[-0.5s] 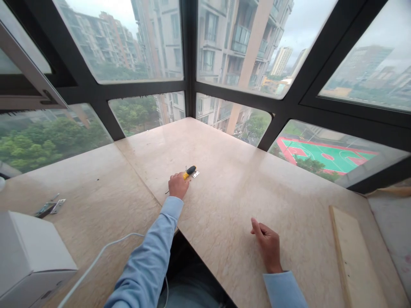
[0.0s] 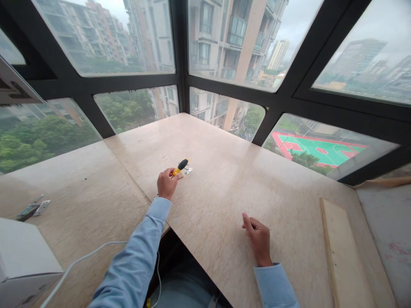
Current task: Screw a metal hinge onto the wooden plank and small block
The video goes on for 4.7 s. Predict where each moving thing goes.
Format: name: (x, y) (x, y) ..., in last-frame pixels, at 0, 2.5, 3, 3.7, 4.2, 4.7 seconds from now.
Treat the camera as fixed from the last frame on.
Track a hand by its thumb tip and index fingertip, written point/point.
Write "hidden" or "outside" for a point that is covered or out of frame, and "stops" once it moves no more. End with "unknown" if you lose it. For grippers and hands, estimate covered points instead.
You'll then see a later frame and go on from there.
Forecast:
yellow and black screwdriver: (176, 173) outside outside stops
small metal hinge: (187, 170) (201, 176) (249, 197) (312, 231) (326, 233) (330, 236)
left hand: (178, 175)/(176, 169) (199, 179)/(200, 178) (253, 202)/(247, 205) (313, 233)/(311, 234) (327, 238)/(324, 235) (332, 241)/(326, 238)
right hand: (243, 215)/(244, 231) (379, 307)/(379, 301) (361, 305)/(357, 298) (347, 269)/(346, 258) (323, 243)/(332, 226) (328, 247)/(334, 231)

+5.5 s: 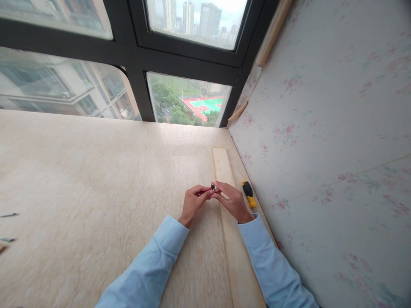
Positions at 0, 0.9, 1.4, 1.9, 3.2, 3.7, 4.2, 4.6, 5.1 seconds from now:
right hand: (213, 195)/(211, 183) (215, 192)/(215, 179) (211, 197)/(210, 180) (213, 194)/(213, 179) (211, 198)/(212, 184) (213, 199)/(215, 181) (216, 201)/(218, 177) (218, 196)/(222, 174) (220, 195)/(220, 177)

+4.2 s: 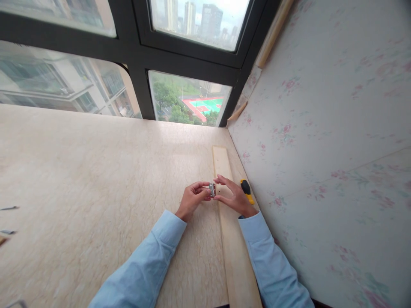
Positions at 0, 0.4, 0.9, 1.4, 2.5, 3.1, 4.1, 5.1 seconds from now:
left hand: (213, 190)/(211, 185) (215, 187)/(210, 183) (217, 189)/(213, 184) (215, 189)/(213, 185) (219, 197)/(217, 189) (221, 207)/(219, 194) (224, 213)/(222, 198) (214, 195)/(214, 178)
right hand: (214, 198)/(217, 174) (216, 193)/(221, 171) (218, 192)/(218, 174) (219, 191)/(216, 181) (219, 192)/(216, 187) (225, 189)/(216, 187) (222, 193)/(217, 187) (221, 192)/(218, 185)

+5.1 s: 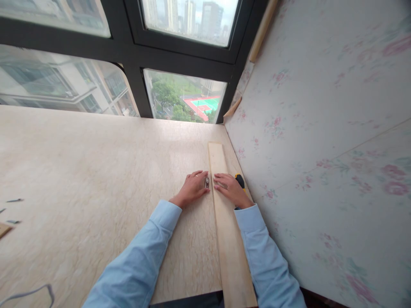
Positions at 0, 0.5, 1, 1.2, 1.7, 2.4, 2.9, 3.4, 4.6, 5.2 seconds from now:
small metal hinge: (207, 182) (206, 180) (214, 178) (214, 178) (216, 181) (213, 180) stops
left hand: (208, 189)/(208, 173) (210, 185)/(209, 171) (217, 186)/(215, 168) (217, 183)/(215, 168) (215, 181)/(213, 174) (214, 180)/(211, 178) (214, 179)/(211, 176) (211, 180)/(210, 178) (212, 187)/(213, 177) (212, 187)/(215, 180)

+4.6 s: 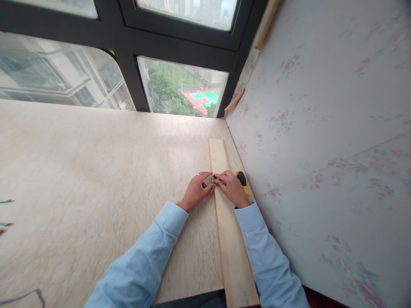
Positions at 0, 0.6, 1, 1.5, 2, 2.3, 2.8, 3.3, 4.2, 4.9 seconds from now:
left hand: (213, 184)/(214, 175) (213, 185)/(216, 178) (212, 184)/(215, 181) (212, 185)/(215, 181) (213, 184)/(214, 181) (213, 183)/(213, 179) (205, 186)/(206, 181) (198, 204)/(201, 197) (183, 229)/(188, 220) outside
right hand: (215, 180)/(212, 176) (217, 180)/(213, 176) (217, 180)/(213, 176) (218, 180)/(213, 176) (217, 180)/(213, 176) (216, 180)/(214, 175) (219, 204)/(229, 183) (218, 216)/(230, 199) (224, 224)/(232, 214) (129, 223)/(145, 225)

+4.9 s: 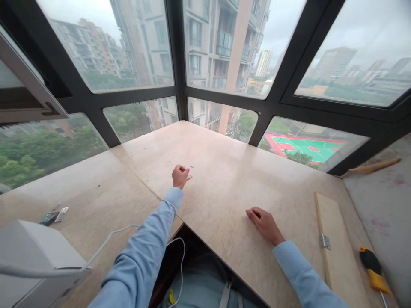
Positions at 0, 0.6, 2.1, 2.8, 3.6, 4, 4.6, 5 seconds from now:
metal screw: hidden hidden hidden (253, 189) (309, 221) (344, 242) (336, 230) (343, 231)
left hand: (189, 169)/(185, 173) (184, 169)/(185, 168) (186, 171)/(187, 171) (251, 192)/(250, 192) (319, 250)/(323, 255) (332, 245)/(327, 240) (339, 251)/(328, 248) (334, 248)/(324, 243)
right hand: (247, 210)/(250, 220) (244, 205)/(247, 213) (245, 205)/(248, 213) (262, 202)/(258, 206) (332, 254)/(323, 252) (347, 245)/(344, 244) (338, 232)/(335, 229) (346, 233)/(342, 230)

